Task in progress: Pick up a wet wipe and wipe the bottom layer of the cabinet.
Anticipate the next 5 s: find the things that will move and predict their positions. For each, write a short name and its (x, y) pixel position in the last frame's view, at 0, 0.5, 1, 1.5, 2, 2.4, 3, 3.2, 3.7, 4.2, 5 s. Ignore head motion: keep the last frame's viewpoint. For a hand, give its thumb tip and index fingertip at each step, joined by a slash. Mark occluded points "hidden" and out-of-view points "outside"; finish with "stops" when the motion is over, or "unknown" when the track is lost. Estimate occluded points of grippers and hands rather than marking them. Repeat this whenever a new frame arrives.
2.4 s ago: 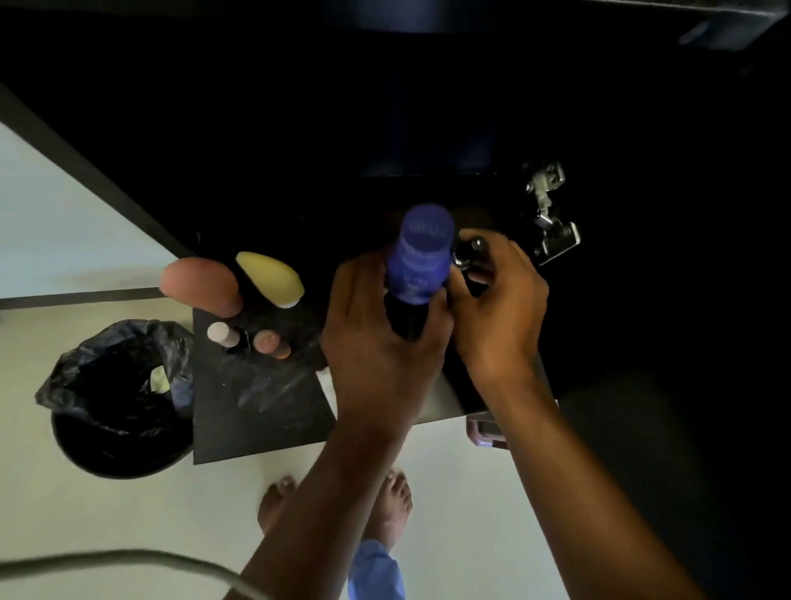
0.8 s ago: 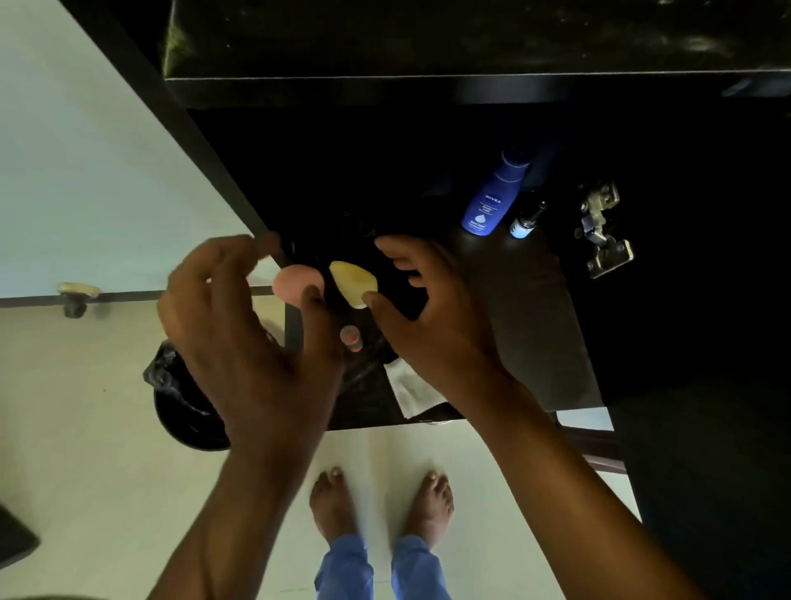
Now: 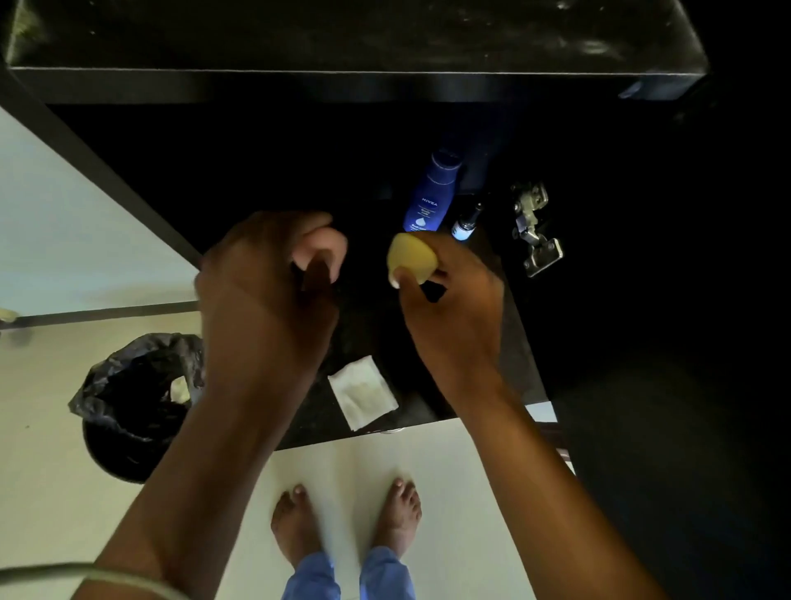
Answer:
pink squeeze bottle: (321, 251) (444, 235) (438, 240) stops
yellow squeeze bottle: (412, 257) (487, 245) stops
dark nail polish with white cap: (250, 347) (250, 347) (250, 347) (250, 347) (256, 344) (365, 305) (450, 296) stops
orange lip balm tube: (288, 352) (288, 352) (288, 352) (288, 352) (298, 347) (434, 310) (497, 300) stops
white wet wipe: (362, 392) (362, 392) (362, 392) (362, 392) (362, 392) (362, 392) (362, 392) (362, 392) (362, 392) (304, 270) (331, 219)
left hand: (319, 257)/(340, 240) (452, 220)/(448, 217) (440, 232)/(424, 180) (241, 377)/(217, 314) (263, 357)/(259, 335) (366, 313)/(366, 288) (450, 307)/(448, 287) (445, 313)/(436, 272) (310, 412)/(296, 366) (291, 414)/(274, 371) (278, 407)/(271, 368)
right hand: (400, 269)/(411, 235) (476, 245)/(496, 221) (488, 248)/(529, 205) (312, 368)/(323, 319) (296, 348)/(297, 338) (422, 323)/(423, 303) (485, 308)/(510, 279) (487, 307)/(535, 272) (380, 436)/(370, 405) (332, 313)/(335, 268) (346, 254)/(355, 220)

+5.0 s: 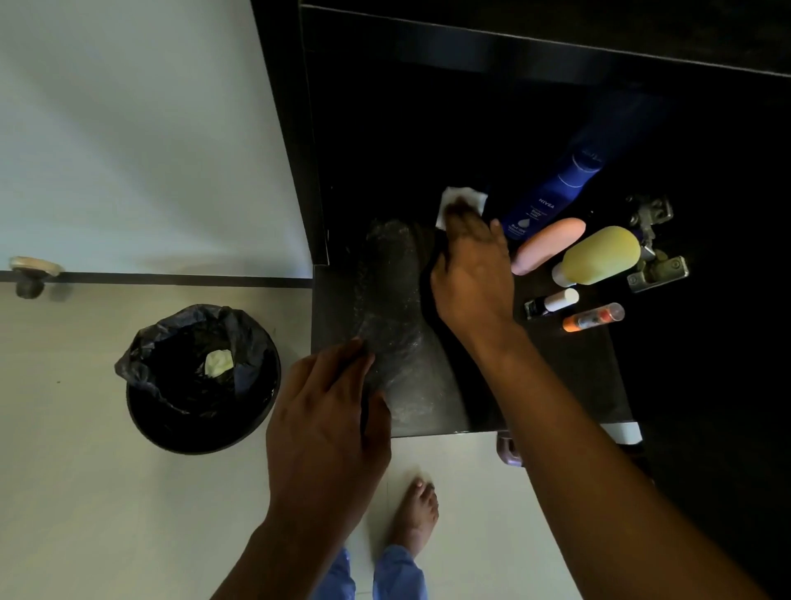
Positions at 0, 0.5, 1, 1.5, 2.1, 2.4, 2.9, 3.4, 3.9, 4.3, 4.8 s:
white wet wipe: (461, 209) (350, 229) (395, 213) (400, 218) (373, 260) (466, 239) (462, 276) (318, 298) (359, 241) (344, 251) (397, 357)
left hand: (369, 396)/(362, 355) (364, 401)/(368, 370) (364, 403)/(360, 355) (364, 407)/(359, 357) (364, 400)/(361, 353) (365, 400)/(359, 354) (338, 403)/(318, 351) (323, 389)/(287, 330) (316, 388)/(291, 326) (298, 381)/(288, 330) (315, 402)/(308, 353)
right hand: (449, 247)/(453, 213) (368, 292)/(344, 240) (408, 262)/(393, 220) (406, 274)/(395, 222) (389, 319)/(371, 270) (434, 272)/(450, 238) (428, 306)/(454, 271) (319, 339)/(320, 296) (355, 271)/(361, 234) (335, 296)/(340, 250) (390, 409)/(395, 355)

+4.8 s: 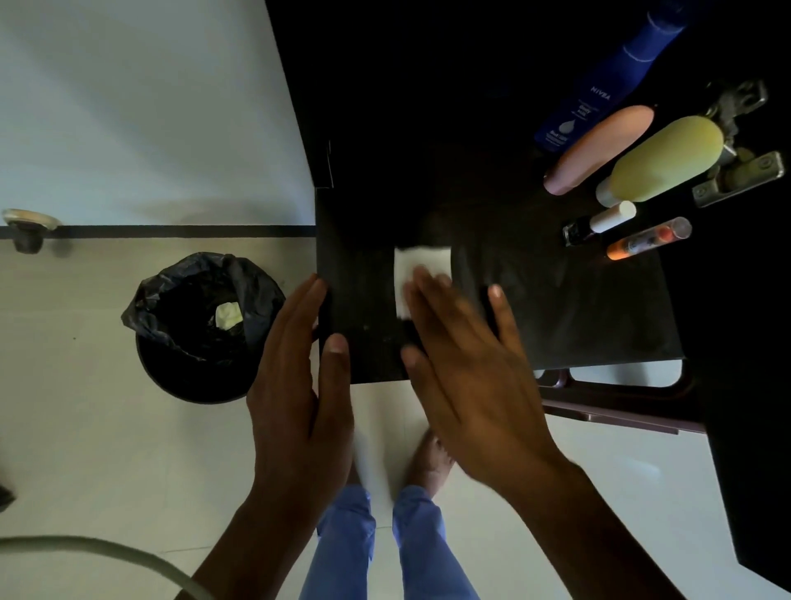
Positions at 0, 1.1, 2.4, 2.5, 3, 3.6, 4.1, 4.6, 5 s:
white wet wipe: (423, 280) (415, 302) (506, 336) (577, 332) (397, 339) (485, 216) (649, 302) (588, 287) (377, 205)
left hand: (329, 339)/(318, 286) (330, 351)/(331, 287) (247, 350)/(313, 298) (248, 349)/(314, 299) (216, 353)/(311, 307) (210, 336)/(305, 302) (251, 320)/(300, 293) (258, 320)/(304, 292) (238, 319)/(295, 289)
right hand: (413, 346)/(416, 288) (406, 384)/(415, 315) (491, 408)/(502, 342) (551, 397)/(566, 340) (369, 426)/(386, 350) (435, 280)/(478, 226) (592, 355)/(639, 312) (532, 352)/(571, 295) (345, 277)/(367, 210)

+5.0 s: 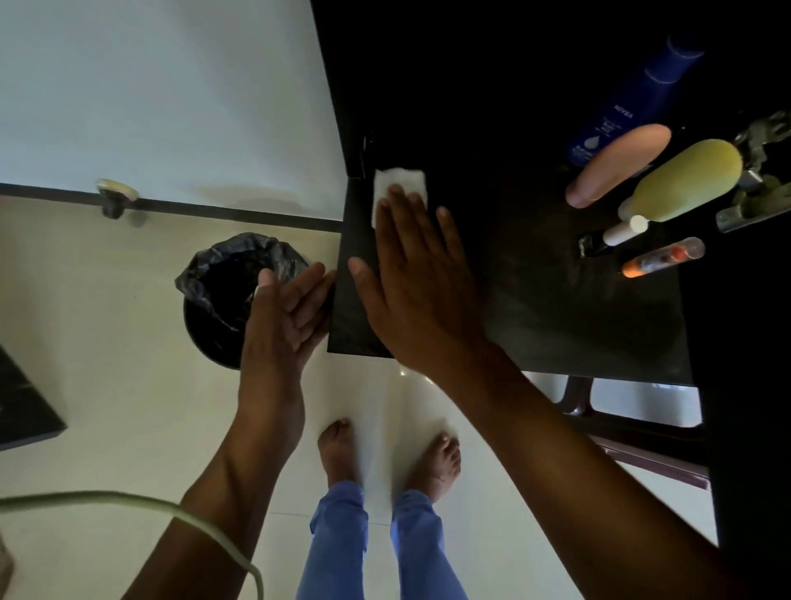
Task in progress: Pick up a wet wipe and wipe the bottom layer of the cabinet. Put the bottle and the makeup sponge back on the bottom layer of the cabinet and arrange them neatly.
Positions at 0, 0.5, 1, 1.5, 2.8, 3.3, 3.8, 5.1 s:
white wet wipe: (399, 195) (344, 294) (640, 334) (512, 238) (437, 297) (226, 330) (205, 288) hidden
left hand: (263, 277)/(317, 263) (241, 289)/(305, 270) (263, 291)/(312, 273) (269, 293)/(317, 274) (265, 327)/(316, 297) (108, 362)/(155, 335) (63, 358)/(99, 329) (610, 267)/(593, 218)
right hand: (360, 256)/(390, 201) (327, 376)/(339, 306) (597, 392)/(631, 345) (488, 274)/(501, 243) (441, 325)/(439, 308) (236, 339)/(227, 336) (205, 287)/(203, 275) (646, 292)/(687, 269)

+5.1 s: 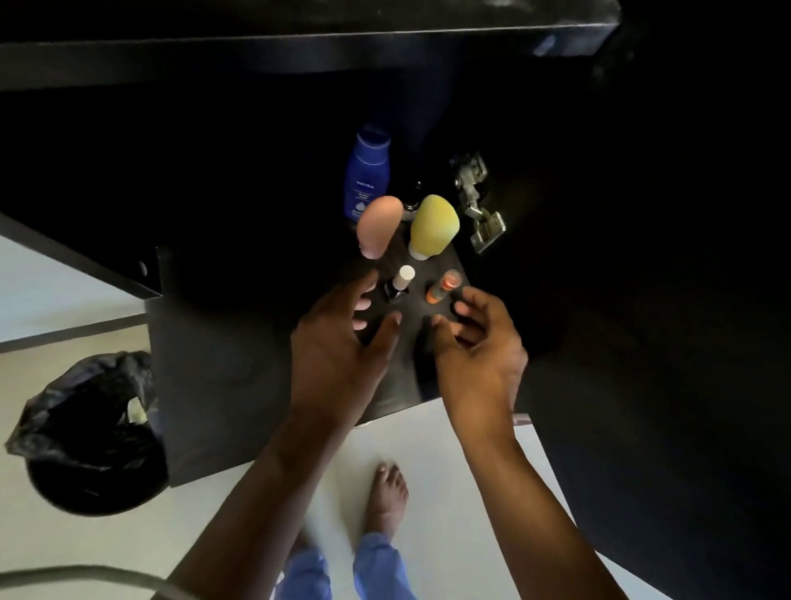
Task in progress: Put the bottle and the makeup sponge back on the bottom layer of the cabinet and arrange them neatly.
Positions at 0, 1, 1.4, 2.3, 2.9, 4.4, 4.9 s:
dark nail polish with white cap: (400, 283) (350, 286) (256, 277) (241, 222) hidden hidden hidden
orange lip balm tube: (444, 287) (406, 277) (285, 227) (277, 212) stops
left hand: (398, 313)/(377, 273) (363, 296)/(348, 286) (269, 284)/(253, 273) (286, 261)/(277, 242) unknown
right hand: (440, 317)/(462, 290) (393, 291)/(393, 276) (288, 230)/(287, 223) (283, 285)/(253, 188) unknown

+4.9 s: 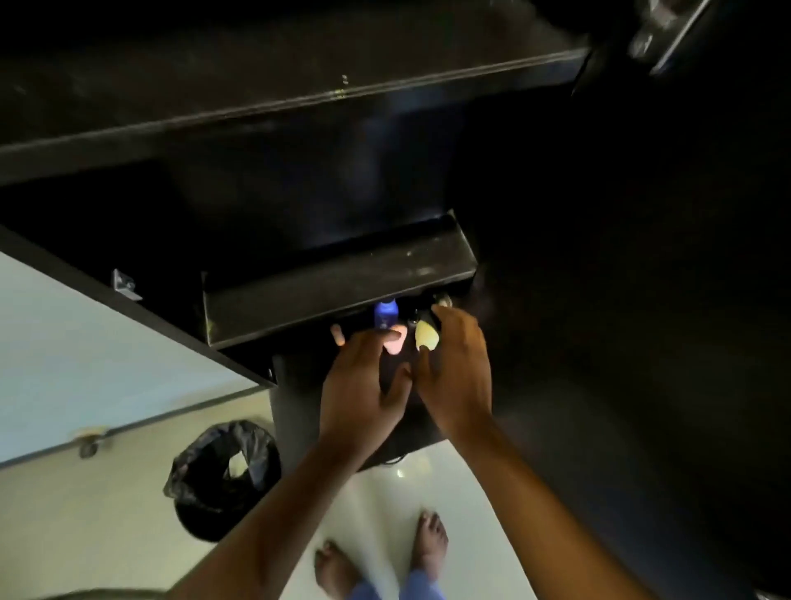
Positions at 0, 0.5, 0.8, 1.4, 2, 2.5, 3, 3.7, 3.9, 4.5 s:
pink squeeze bottle: (395, 339) (395, 337) (392, 337) (396, 359) (310, 189) outside outside outside outside outside
yellow squeeze bottle: (426, 335) (426, 335) (425, 336) (426, 341) (456, 116) outside outside stops
left hand: (407, 365)/(401, 336) (399, 353)/(387, 327) (401, 343)/(389, 333) (403, 378)/(389, 363) (366, 274)/(326, 162) outside outside outside (56, 94)/(120, 46) (185, 270)/(239, 244)
right hand: (421, 347)/(434, 308) (418, 346)/(431, 320) (420, 347)/(431, 332) (421, 334)/(427, 347) (411, 186)/(437, 114) outside outside outside (116, 7)/outside (312, 183)/(296, 72)

